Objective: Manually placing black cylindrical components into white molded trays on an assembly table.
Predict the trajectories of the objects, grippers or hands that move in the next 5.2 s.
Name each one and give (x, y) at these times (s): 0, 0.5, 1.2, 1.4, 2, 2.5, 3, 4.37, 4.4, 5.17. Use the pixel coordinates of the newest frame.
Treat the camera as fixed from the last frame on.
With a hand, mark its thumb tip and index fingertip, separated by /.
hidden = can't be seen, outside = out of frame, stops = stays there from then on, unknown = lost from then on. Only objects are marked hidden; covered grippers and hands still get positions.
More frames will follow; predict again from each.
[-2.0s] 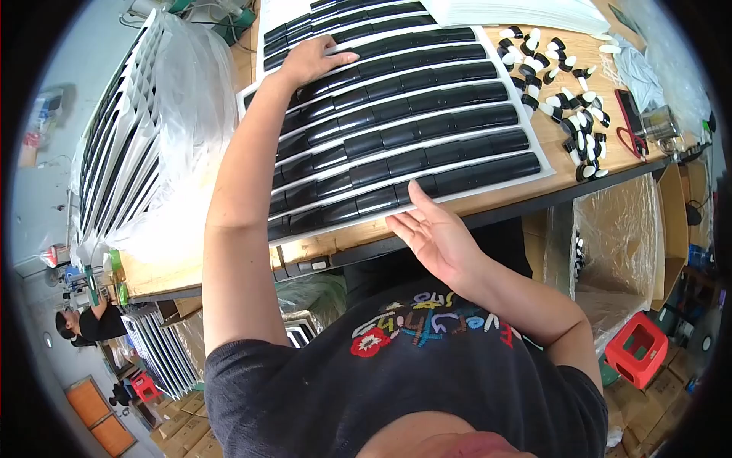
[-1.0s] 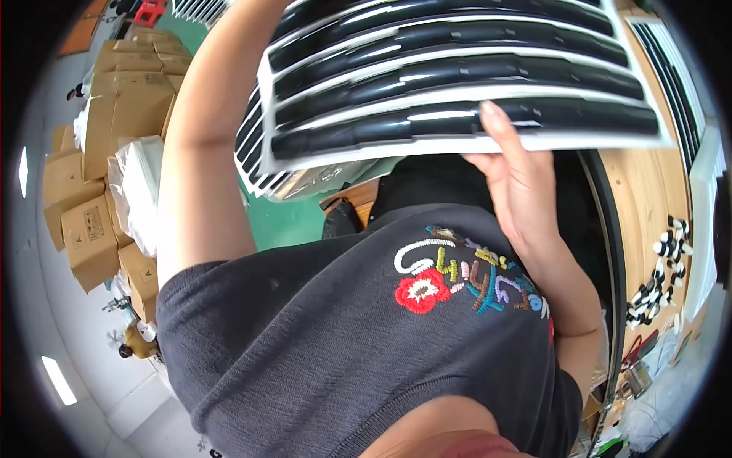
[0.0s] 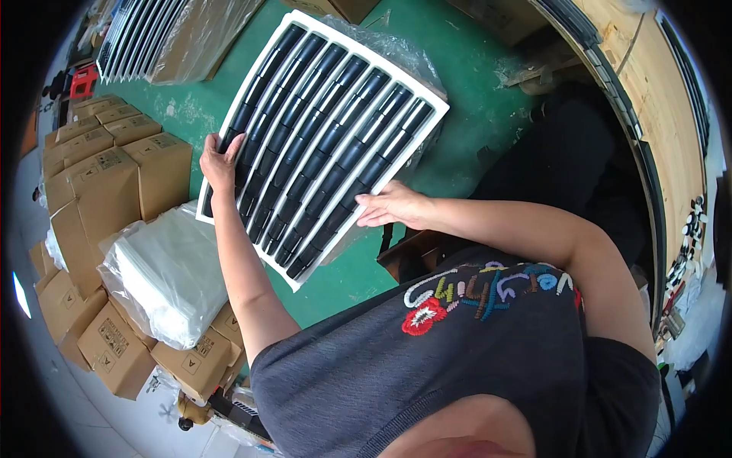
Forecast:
white molded tray of black cylinders: (320, 147) (314, 149) (315, 158) (314, 168) (382, 70) stops
left hand: (241, 134)/(221, 141) (206, 169)/(203, 173) (230, 230)/(236, 230) (229, 232)/(235, 232) (231, 239)/(227, 238) (597, 83)/(609, 84) unknown
right hand: (358, 199)/(358, 204) (430, 109)/(430, 109) (419, 95)/(420, 94) (418, 96)/(419, 96) (443, 92)/(438, 91) (636, 168)/(632, 158) (660, 203)/(659, 196) unknown

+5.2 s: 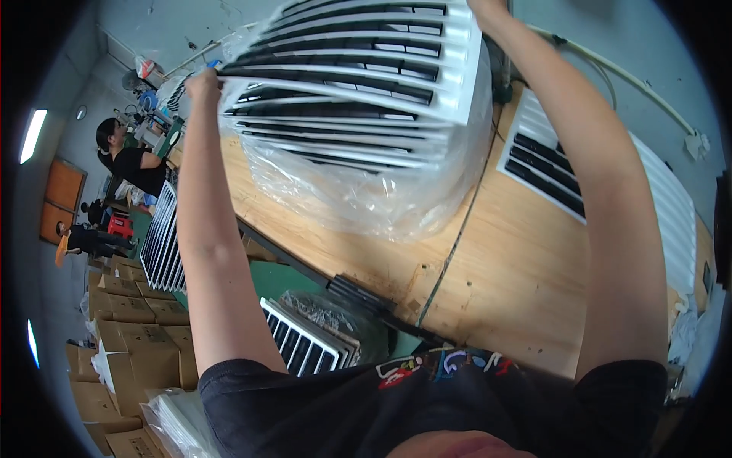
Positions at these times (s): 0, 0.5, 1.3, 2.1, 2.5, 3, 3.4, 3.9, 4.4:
white molded tray of black cylinders: (355, 48) (494, 160) (515, 265) (526, 274) (516, 278) stops
glossy black cylindrical cap: hidden hidden (565, 357) (565, 357) (566, 357) (572, 352) (567, 359) (564, 375) (560, 321)
black insert with white tip: hidden hidden hidden hidden (615, 334) (594, 366) (582, 370) (575, 387) (571, 332)
left hand: (222, 62)/(222, 67) (228, 104)/(224, 83) (412, 285)/(398, 270) (537, 335)/(555, 314) (559, 357)/(571, 360) (575, 365)/(583, 353) (572, 370)/(578, 356) (571, 383)/(574, 373) (569, 320)/(572, 313)
right hand: outside (679, 148)/(678, 124) (613, 254)/(615, 243) (624, 282)/(625, 274) (615, 335)/(625, 326) (592, 374)/(603, 369) (577, 377)/(588, 369) (608, 346)/(576, 339) (601, 309)/(580, 297)

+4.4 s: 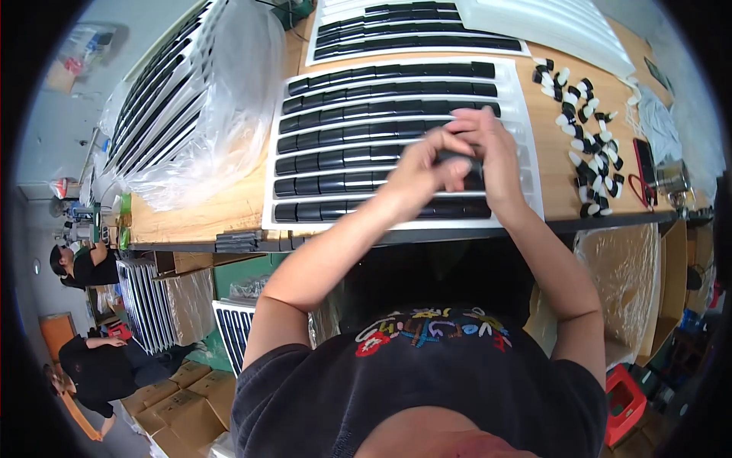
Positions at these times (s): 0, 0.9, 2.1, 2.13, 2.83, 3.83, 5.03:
glossy black cylindrical cap: (454, 160) (336, 19) hidden hidden hidden hidden hidden
glossy black cylindrical cap: (503, 178) (503, 178) (509, 166) (508, 167) (515, 206) (500, 206) (322, 21)
black insert with white tip: hidden hidden (556, 163) (550, 163) (539, 214) (526, 216) (330, 20)
left hand: (457, 150)/(460, 142) (330, 13)/(321, 8) (517, 174)/(513, 155) (517, 175)/(514, 156) (523, 215)/(525, 203) (516, 215)/(517, 201) (317, 20)/(305, 21)
right hand: (490, 113)/(460, 119) (553, 198)/(549, 185) (566, 174)/(568, 170) (559, 175)/(561, 172) (550, 135)/(509, 147) (499, 147)/(481, 147) (553, 196)/(549, 182)

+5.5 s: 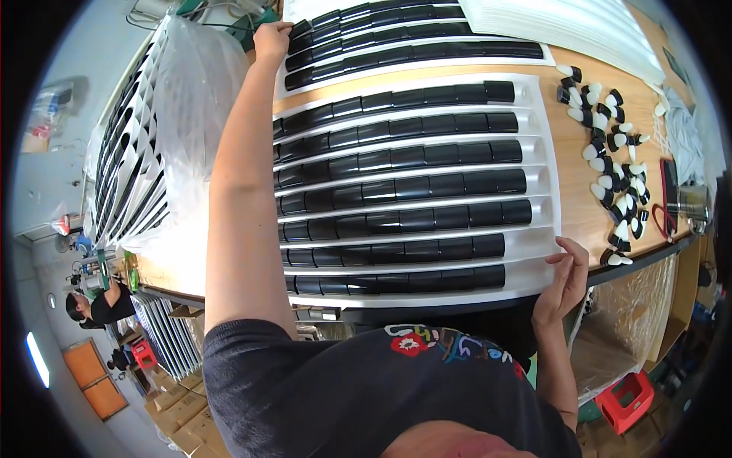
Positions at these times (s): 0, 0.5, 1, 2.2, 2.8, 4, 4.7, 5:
glossy black cylindrical cap: (488, 276) (488, 276) (488, 276) (488, 276) (488, 278) (622, 262) (596, 242) (587, 239)
black insert with white tip: hidden hidden hidden hidden (580, 264) (583, 226) (586, 230) hidden
left hand: (289, 27)/(288, 24) (302, 34)/(298, 27) (341, 19)/(318, 2) (527, 130)/(535, 117) (472, 284)/(482, 269) (572, 224)/(574, 214) (580, 235)/(573, 220) (582, 233)/(584, 220)
right hand: (571, 256)/(563, 240) (568, 258)/(559, 246) (565, 258)/(556, 246) (629, 250)/(640, 242) (500, 279)/(520, 273) (622, 255)/(625, 241) (597, 243)/(599, 225) (593, 167)/(595, 177)

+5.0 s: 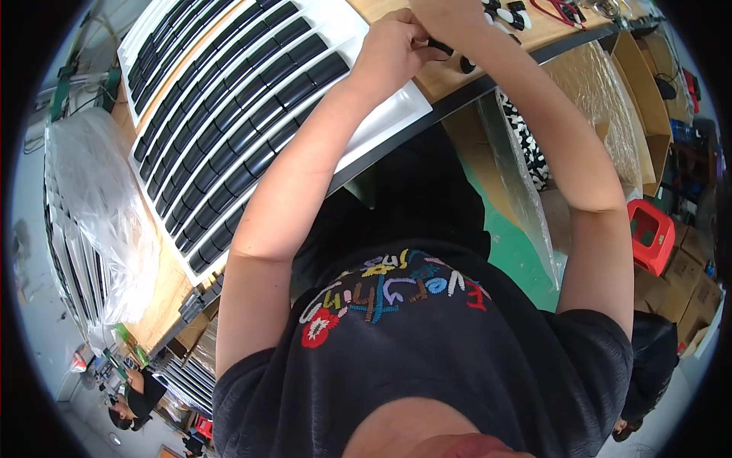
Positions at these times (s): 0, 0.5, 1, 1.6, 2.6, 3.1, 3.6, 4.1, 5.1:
glossy black cylindrical cap: (440, 47) (424, 25) (389, 110) stops
glossy black cylindrical cap: hidden hidden (306, 165) (412, 75) (456, 51) (450, 51) (455, 61) (446, 37) (335, 138)
left hand: (442, 51)/(437, 37) (423, 33)/(427, 24) (304, 179)/(312, 156) (415, 90)/(399, 59) (440, 63)/(441, 49) (448, 59)/(446, 48) (446, 62)/(449, 55) (433, 39)/(442, 35) (296, 170)/(269, 152)
right hand: outside outside/(428, 6) (408, 83)/(420, 69) (441, 81)/(440, 50) (468, 48)/(453, 27) (467, 52)/(450, 30) outside/(445, 19) outside (506, 37)/(516, 24)

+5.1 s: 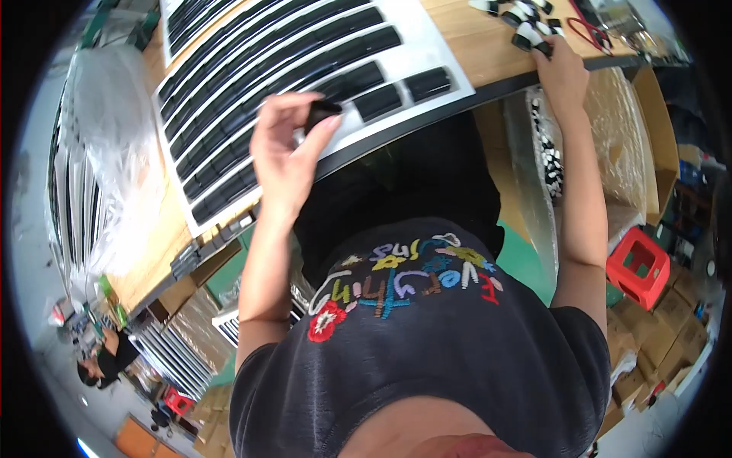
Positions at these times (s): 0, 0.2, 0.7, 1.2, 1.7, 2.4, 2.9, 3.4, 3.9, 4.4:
glossy black cylindrical cap: (429, 84) (429, 84) (429, 84) (429, 84) (429, 84) (421, 89) (379, 105) stops
glossy black cylindrical cap: (377, 102) (377, 102) (377, 102) (377, 102) (377, 102) (377, 104) (342, 121) stops
glossy black cylindrical cap: (323, 116) (341, 102) (313, 150) (313, 205) (391, 98) (448, 73) (419, 82) stops
black insert with white tip: (541, 46) (487, 38) (337, 137) (340, 202) (423, 89) (469, 64) (442, 79) hidden hidden hidden
glossy black cylindrical cap: (288, 150) (288, 150) (288, 150) (288, 150) (296, 148) (309, 144) (343, 135) (366, 119) (398, 157) (389, 158)
black insert with white tip: hidden hidden (485, 41) (485, 41) (485, 41) (485, 41) (496, 35) (390, 99) (408, 153) (396, 151)
left hand: (337, 122)/(314, 100) (366, 105)/(363, 78) (368, 138)/(367, 118) (391, 204)/(392, 181) (305, 153)/(310, 136) (317, 141)/(299, 121) (335, 136)/(341, 114) (367, 123)/(359, 102) (399, 165)/(394, 143) (392, 164)/(382, 147)
right hand: (537, 47)/(547, 38) (506, 48)/(505, 27) (388, 130)/(379, 112) (338, 108)/(318, 166) (456, 78)/(457, 61) (476, 62)/(475, 51) (493, 34)/(498, 23) (421, 104)/(420, 91) (395, 69)/(368, 93) (394, 98)/(379, 110)

